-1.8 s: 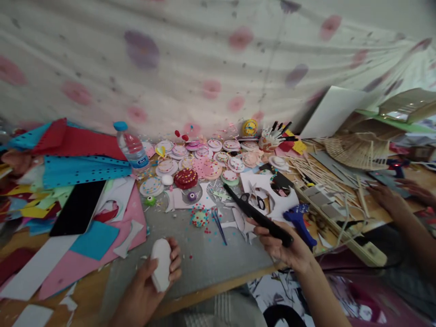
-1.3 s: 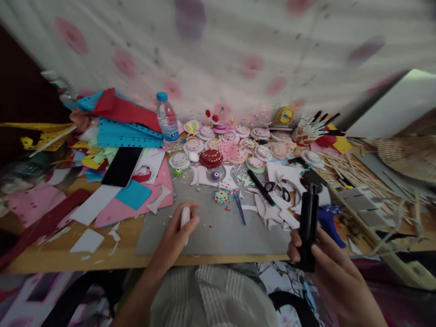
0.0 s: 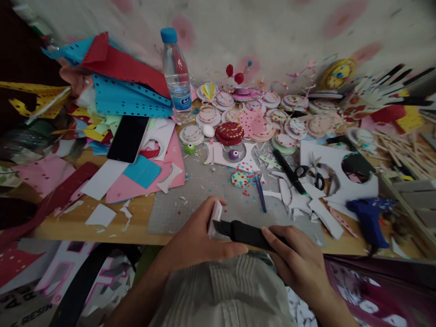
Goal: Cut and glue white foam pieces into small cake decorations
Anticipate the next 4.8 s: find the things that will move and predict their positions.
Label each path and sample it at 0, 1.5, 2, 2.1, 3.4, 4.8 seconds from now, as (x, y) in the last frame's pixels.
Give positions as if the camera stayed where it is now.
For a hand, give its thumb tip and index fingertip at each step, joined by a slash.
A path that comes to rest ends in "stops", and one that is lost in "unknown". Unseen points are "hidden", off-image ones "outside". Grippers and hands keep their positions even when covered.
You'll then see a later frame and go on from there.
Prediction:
white foam disc: (215, 216) (215, 210) (204, 178) (205, 179) (206, 182) (202, 189)
black utility knife: (247, 234) (246, 231) (228, 193) (229, 198) (227, 197) (233, 191)
left hand: (242, 247)/(230, 209) (244, 247)/(225, 207) (227, 203)/(213, 175) (227, 209)/(213, 177) (227, 204)/(214, 178) (223, 197)/(211, 183)
right hand: (271, 241)/(258, 228) (254, 241)/(253, 226) (232, 197)/(232, 190) (232, 203)/(233, 197) (230, 202)/(236, 203) (232, 194)/(236, 196)

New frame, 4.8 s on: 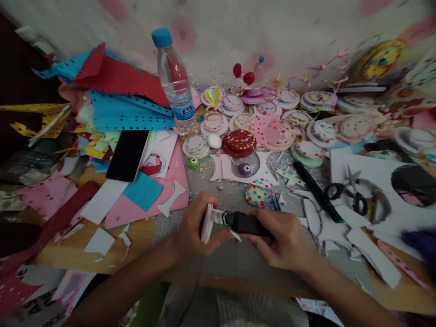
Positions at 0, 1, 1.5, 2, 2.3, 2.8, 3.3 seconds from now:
white foam disc: (207, 223) (212, 212) (211, 214) (211, 215) (210, 219) (210, 219) (208, 214)
black utility knife: (246, 223) (240, 229) (240, 228) (240, 228) (237, 232) (239, 229) (255, 215)
left hand: (234, 234)/(218, 215) (231, 237)/(221, 209) (229, 238)/(217, 214) (233, 240)/(221, 211) (235, 248)/(217, 217) (235, 244)/(217, 217) (230, 230)/(218, 206)
right hand: (246, 231)/(251, 229) (241, 237)/(253, 237) (241, 236)/(252, 236) (241, 236)/(251, 235) (240, 238)/(247, 233) (241, 235)/(247, 231) (251, 221)/(254, 216)

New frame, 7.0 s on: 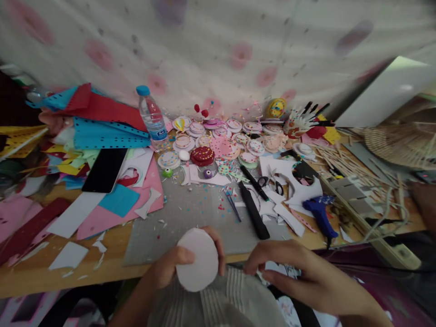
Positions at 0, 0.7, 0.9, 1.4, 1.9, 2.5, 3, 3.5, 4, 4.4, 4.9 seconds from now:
white foam disc: (197, 260) (169, 230) (190, 231) (183, 223) (181, 226) (189, 218) (194, 220) (194, 219) (197, 220) (199, 221) (201, 222)
black utility knife: (253, 212) (253, 212) (253, 212) (253, 212) (253, 212) (258, 207) (213, 234) (210, 231) (216, 232) (220, 233) (224, 237)
left hand: (196, 259)/(222, 254) (179, 231)/(185, 213) (202, 221)/(208, 219) (199, 218)/(199, 220) (192, 222)/(193, 213) (197, 214)/(198, 205) (198, 220)/(201, 207) (199, 221)/(202, 208) (196, 224)/(203, 208) stops
right hand: (261, 275)/(245, 276) (341, 230)/(282, 198) (277, 200)/(231, 186) (280, 212)/(259, 199) (307, 232)/(303, 221) (257, 220)/(260, 212) (216, 243)/(213, 233) (215, 243)/(210, 228) (220, 241)/(214, 226) (223, 244)/(218, 227) (228, 245)/(223, 229)

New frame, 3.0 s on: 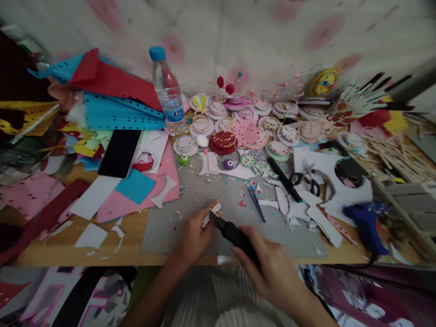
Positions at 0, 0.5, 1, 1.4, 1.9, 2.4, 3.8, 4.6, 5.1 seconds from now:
white foam disc: (212, 214) (213, 214) (216, 215) (218, 216) (220, 218) (211, 216) (246, 210) (239, 212) (250, 206)
black utility knife: (236, 237) (234, 233) (240, 235) (244, 237) (249, 241) (264, 217) (278, 228) (275, 232) (277, 227)
left hand: (217, 216)/(221, 201) (218, 217)/(221, 203) (215, 220)/(223, 203) (213, 223)/(224, 203) (216, 223)/(226, 205) (219, 213)/(224, 208) (225, 224)/(226, 219) (223, 227)/(223, 240) unknown
right hand: (238, 246)/(235, 233) (238, 246)/(232, 228) (243, 244)/(236, 225) (247, 248)/(241, 228) (252, 250)/(247, 230) (259, 227)/(255, 224) (257, 223)/(264, 221) (250, 227)/(260, 226) (262, 219)/(265, 217)

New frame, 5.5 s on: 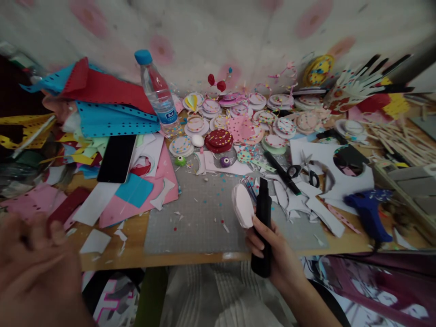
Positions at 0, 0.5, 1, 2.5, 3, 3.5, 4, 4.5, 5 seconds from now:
white foam disc: (243, 206) (212, 222) (212, 225) (210, 230) (210, 228) (210, 231) (209, 239) (210, 226) (210, 227)
black utility knife: (262, 227) (252, 235) (235, 236) (244, 233) (235, 242) (236, 242) (238, 233) (237, 239) (237, 242)
right hand: (253, 218)/(251, 216) (241, 228)/(240, 226) (235, 247)/(234, 237) (243, 242)/(243, 229) (235, 253)/(235, 239) (236, 254)/(235, 237) (238, 245)/(239, 230) (237, 249)/(236, 233) (236, 253)/(238, 240)

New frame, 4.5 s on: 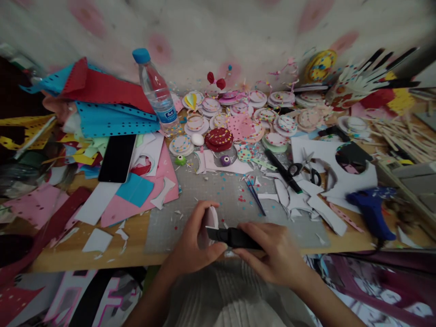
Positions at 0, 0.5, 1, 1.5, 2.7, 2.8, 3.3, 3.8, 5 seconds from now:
white foam disc: (210, 225) (210, 227) (209, 229) (208, 231) (205, 193) (203, 193) (201, 195) (203, 200) (201, 195)
black utility knife: (237, 238) (237, 241) (236, 240) (235, 239) (226, 201) (225, 202) (224, 202) (230, 189) (225, 202)
left hand: (221, 242)/(217, 207) (228, 251)/(220, 209) (230, 251)/(221, 219) (228, 243)/(219, 220) (222, 212)/(214, 182) (221, 210)/(213, 181) (220, 206)/(210, 187) stops
right hand: (237, 248)/(236, 232) (236, 252)/(238, 239) (236, 253)/(237, 237) (234, 252)/(236, 233) (225, 207)/(228, 197) (224, 207)/(227, 198) (223, 209)/(226, 198) (227, 196)/(229, 188) (224, 208)/(226, 198)

